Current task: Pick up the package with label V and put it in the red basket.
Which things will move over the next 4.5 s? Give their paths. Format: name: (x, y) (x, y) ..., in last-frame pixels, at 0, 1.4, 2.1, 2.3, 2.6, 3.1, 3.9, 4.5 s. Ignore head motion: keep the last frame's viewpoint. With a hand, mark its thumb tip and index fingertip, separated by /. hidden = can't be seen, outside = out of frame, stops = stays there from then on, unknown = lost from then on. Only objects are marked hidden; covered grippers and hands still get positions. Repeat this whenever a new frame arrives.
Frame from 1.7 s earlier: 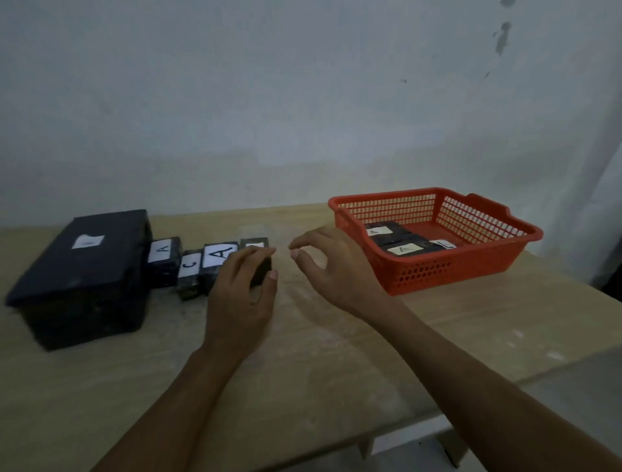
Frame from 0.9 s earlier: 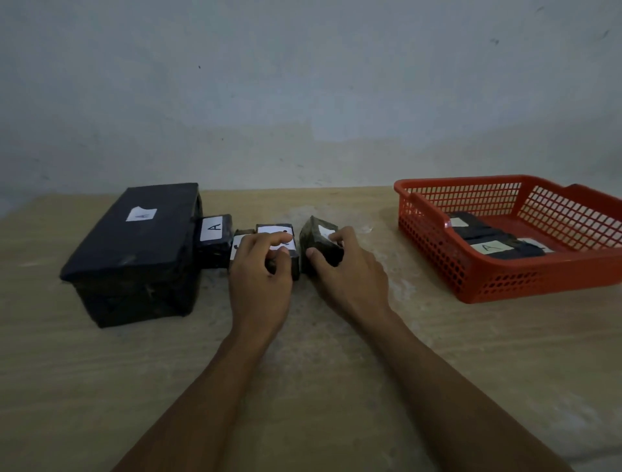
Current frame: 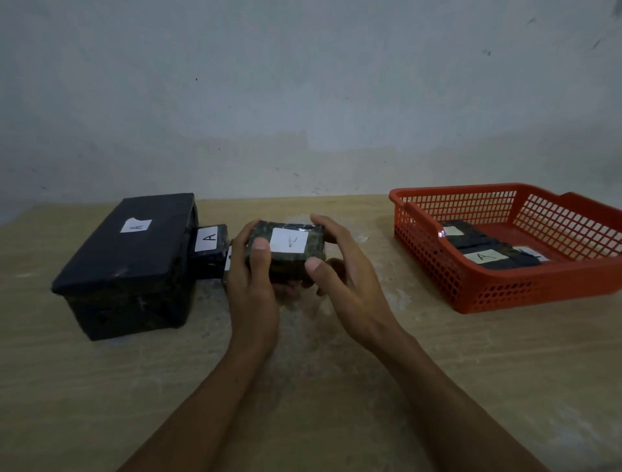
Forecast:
dark green wrapped package with small A label: (286, 251) (315, 262) (322, 258) (324, 255) (320, 257) (319, 269) (311, 260) (311, 261)
left hand: (260, 237)/(260, 217) (313, 261)/(303, 227) (312, 255)/(298, 217) (318, 253)/(299, 218) (303, 251)/(295, 221) (297, 250)/(305, 253) (291, 247)/(292, 230) (295, 245)/(290, 231)
right hand: (310, 257)/(313, 216) (342, 240)/(334, 246) (327, 252)/(332, 239) (322, 246)/(333, 225) (329, 241)/(323, 224) (344, 231)/(317, 243) (338, 233)/(323, 238) (311, 253)/(318, 228)

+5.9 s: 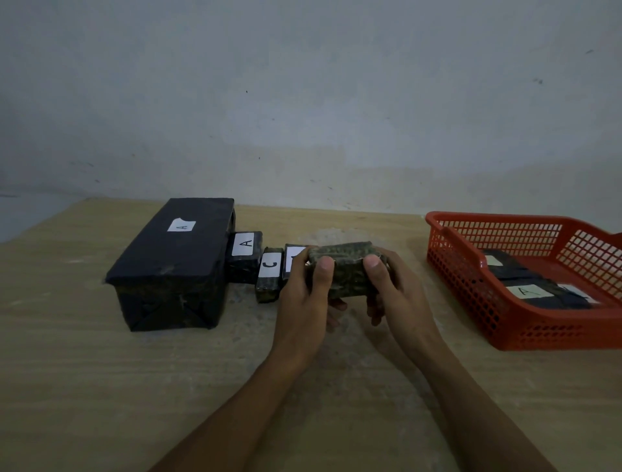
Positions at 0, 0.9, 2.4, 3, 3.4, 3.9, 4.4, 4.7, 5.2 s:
left hand: (330, 260)/(325, 251) (342, 268)/(344, 267) (334, 255)/(338, 261) (344, 266)/(329, 251) (341, 266)/(322, 240) (335, 265)/(319, 243) (335, 264)/(321, 247) (348, 267)/(321, 246) (355, 268)/(321, 245)
right hand: (370, 253)/(359, 251) (351, 268)/(362, 248) (386, 252)/(362, 265) (369, 259)/(360, 260) (370, 260)/(366, 252) (374, 256)/(364, 258) (373, 257)/(364, 257) (376, 255)/(366, 257) (389, 249)/(369, 265)

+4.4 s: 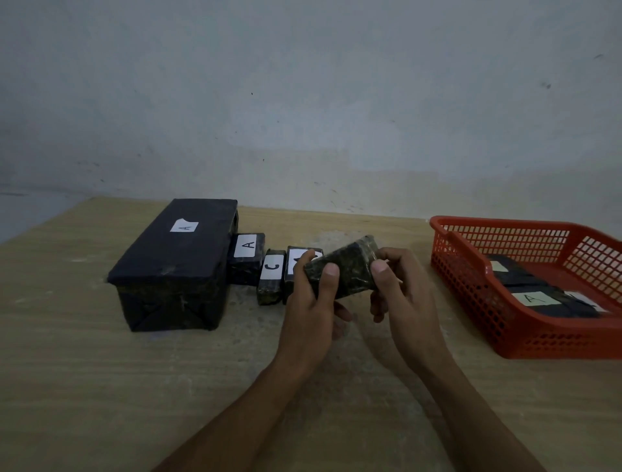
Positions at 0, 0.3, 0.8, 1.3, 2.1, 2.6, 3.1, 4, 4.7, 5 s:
left hand: (337, 267)/(323, 250) (350, 271)/(324, 249) (357, 272)/(324, 248) (361, 272)/(325, 249) (349, 271)/(333, 243) (361, 274)/(342, 237) (353, 273)/(341, 239) (324, 271)/(339, 255) (315, 263)/(337, 262) (310, 262)/(333, 263)
right hand: (375, 260)/(367, 260) (379, 259)/(369, 261) (392, 253)/(372, 269) (381, 257)/(375, 274) (386, 257)/(379, 236) (382, 256)/(378, 226) (369, 263)/(365, 236) (364, 267)/(358, 241) stops

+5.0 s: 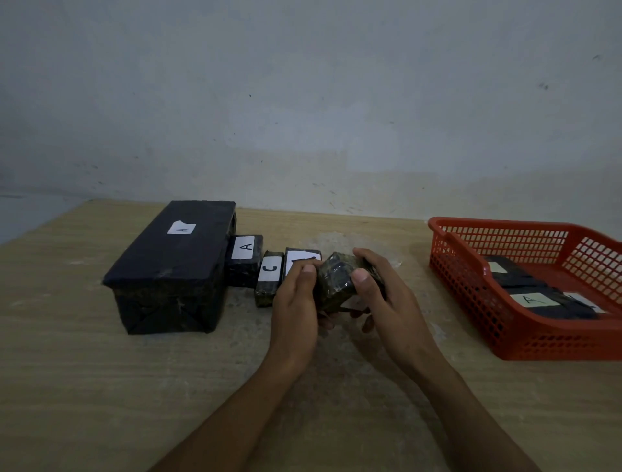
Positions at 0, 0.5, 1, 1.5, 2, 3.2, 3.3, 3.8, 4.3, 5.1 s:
dark green wrapped package with small A label: (347, 281) (349, 283) (349, 283) (353, 277) (353, 277) (355, 262) (355, 263) (351, 277) (352, 271) (349, 279)
left hand: (307, 264)/(331, 265) (332, 264)/(339, 267) (331, 266)/(339, 270) (347, 273)/(339, 263) (344, 272)/(337, 256) (341, 273)/(324, 239) (337, 274)/(325, 241) (337, 268)/(334, 250) (333, 265)/(333, 254) (320, 262)/(336, 263)
right hand: (363, 271)/(352, 247) (358, 274)/(351, 249) (349, 279)/(351, 246) (362, 268)/(358, 243) (357, 274)/(357, 241) (363, 272)/(375, 235) (368, 268)/(375, 236) (389, 256)/(357, 253) (378, 261)/(358, 255) (376, 260)/(356, 254)

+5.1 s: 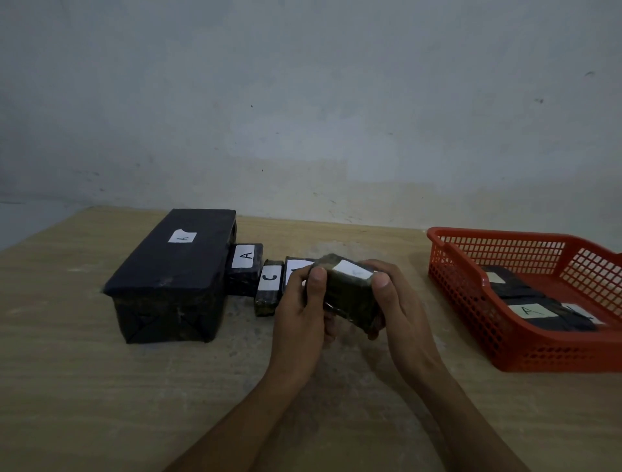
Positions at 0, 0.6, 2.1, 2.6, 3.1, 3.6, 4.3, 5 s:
dark green wrapped package with small A label: (349, 289) (342, 281) (357, 282) (373, 297) (377, 315) (400, 343) (393, 313) (426, 312)
left hand: (321, 272)/(336, 273) (334, 275)/(311, 263) (344, 281)/(348, 263) (365, 297)/(357, 271) (382, 318)/(347, 272) (415, 357)/(395, 312) (369, 321)/(355, 282) (398, 328)/(366, 267)
right hand: (376, 271)/(356, 265) (379, 269)/(356, 249) (368, 276)/(368, 258) (390, 277)/(391, 278) (395, 301)/(381, 285) (433, 307)/(378, 301) (396, 322)/(428, 283) (417, 320)/(453, 258)

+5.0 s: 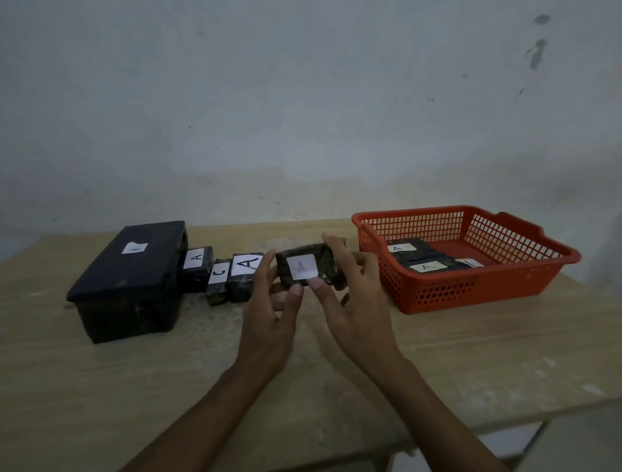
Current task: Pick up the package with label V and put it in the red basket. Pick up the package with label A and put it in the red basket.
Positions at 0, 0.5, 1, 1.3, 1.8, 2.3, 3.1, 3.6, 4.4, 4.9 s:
dark green wrapped package with small A label: (308, 267) (427, 224) (452, 220) (447, 229) (438, 234) (438, 235) (448, 235) stops
black wrapped package with large A label: (247, 274) (247, 274) (247, 274) (247, 274) (247, 274) (247, 274) (247, 274) (247, 274) (249, 270) (261, 252)
left hand: (301, 285)/(276, 246) (384, 269)/(367, 233) (401, 250)/(400, 238) (400, 252)/(402, 241) (401, 250)/(403, 247) (404, 248)/(406, 247) (372, 249)/(369, 237) (244, 274)/(250, 263) (237, 271)/(242, 263) (238, 261)/(239, 250)
right hand: (312, 276)/(329, 229) (440, 229)/(457, 188) (466, 217)/(471, 193) (459, 222)/(458, 210) (449, 234)/(447, 228) (442, 238)/(437, 224) (366, 207)/(362, 195) (286, 256)/(280, 253) (253, 266)/(260, 284) (277, 257)/(274, 259)

